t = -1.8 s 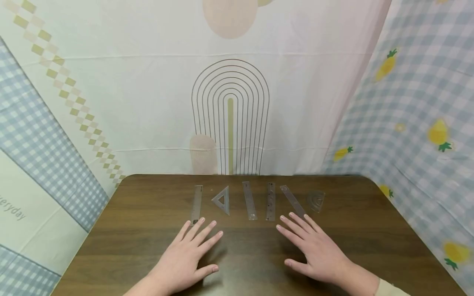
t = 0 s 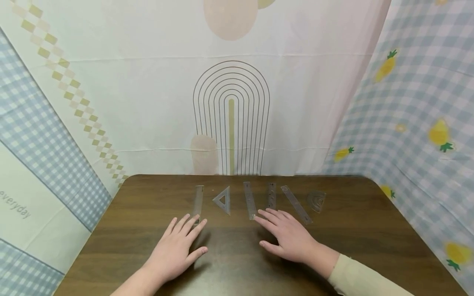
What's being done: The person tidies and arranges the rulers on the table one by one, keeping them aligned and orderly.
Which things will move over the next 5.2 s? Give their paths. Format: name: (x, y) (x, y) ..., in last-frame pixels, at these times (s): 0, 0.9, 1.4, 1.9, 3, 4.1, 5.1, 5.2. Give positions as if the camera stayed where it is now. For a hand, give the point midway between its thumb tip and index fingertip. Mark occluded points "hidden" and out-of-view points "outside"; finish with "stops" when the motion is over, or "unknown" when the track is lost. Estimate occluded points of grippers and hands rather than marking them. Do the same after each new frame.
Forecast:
right hand: (258, 229) (242, 219) (234, 209) (224, 202) (206, 191) (203, 188) (203, 182) (203, 182)

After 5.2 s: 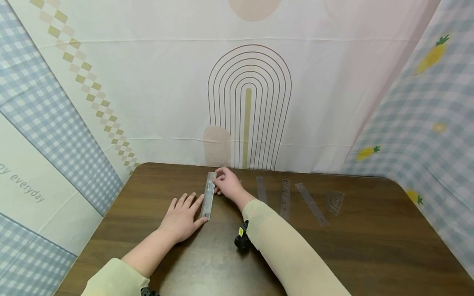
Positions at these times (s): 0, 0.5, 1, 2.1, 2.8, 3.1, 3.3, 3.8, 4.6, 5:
clear straight ruler with dark label: (208, 196) (209, 196) (211, 197) (215, 214) (213, 235) (212, 239) (212, 240) (211, 242) stops
left hand: (207, 206) (208, 207) (210, 209) (215, 226) (214, 245) (213, 248) stops
right hand: (215, 175) (216, 175) (219, 175) (224, 191) (222, 208) (220, 212) (219, 213) (218, 216) (220, 220) (219, 221)

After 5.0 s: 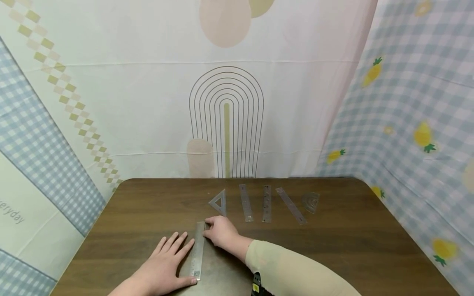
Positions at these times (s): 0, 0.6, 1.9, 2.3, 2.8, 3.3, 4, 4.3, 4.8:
left hand: (199, 257) (197, 259) (197, 259) (197, 259) (196, 258) (200, 248) (209, 238) (211, 235) unknown
right hand: (206, 227) (204, 228) (204, 229) (204, 229) (204, 228) (205, 226) (223, 219) (233, 218) (239, 216)

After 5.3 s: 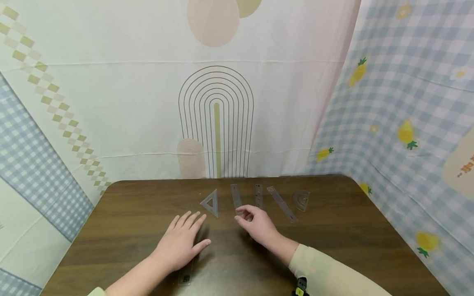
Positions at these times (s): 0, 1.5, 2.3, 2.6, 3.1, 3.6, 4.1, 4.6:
left hand: (209, 227) (232, 215) unknown
right hand: (237, 214) (246, 199) (244, 191) (241, 189) (238, 188) stops

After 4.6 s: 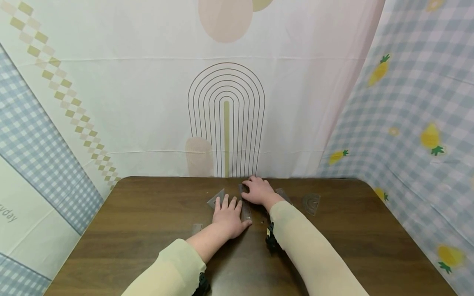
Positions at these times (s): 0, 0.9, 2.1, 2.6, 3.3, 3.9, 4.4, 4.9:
right hand: (244, 187) (245, 184) (246, 180) (247, 180) (248, 179) (248, 178) (247, 180) (246, 183)

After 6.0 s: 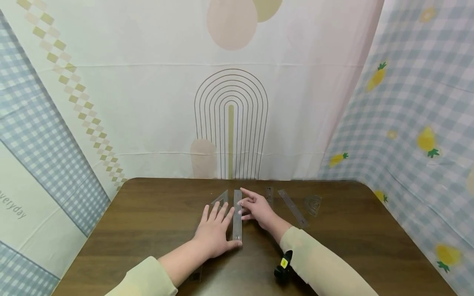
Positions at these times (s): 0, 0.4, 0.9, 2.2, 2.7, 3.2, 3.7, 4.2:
clear plastic straight ruler: (238, 215) (235, 220) (230, 228) (219, 249) (216, 250) stops
left hand: (240, 224) (237, 229) (232, 237) unknown
right hand: (242, 194) (240, 199) (235, 206) (224, 224) (220, 227) stops

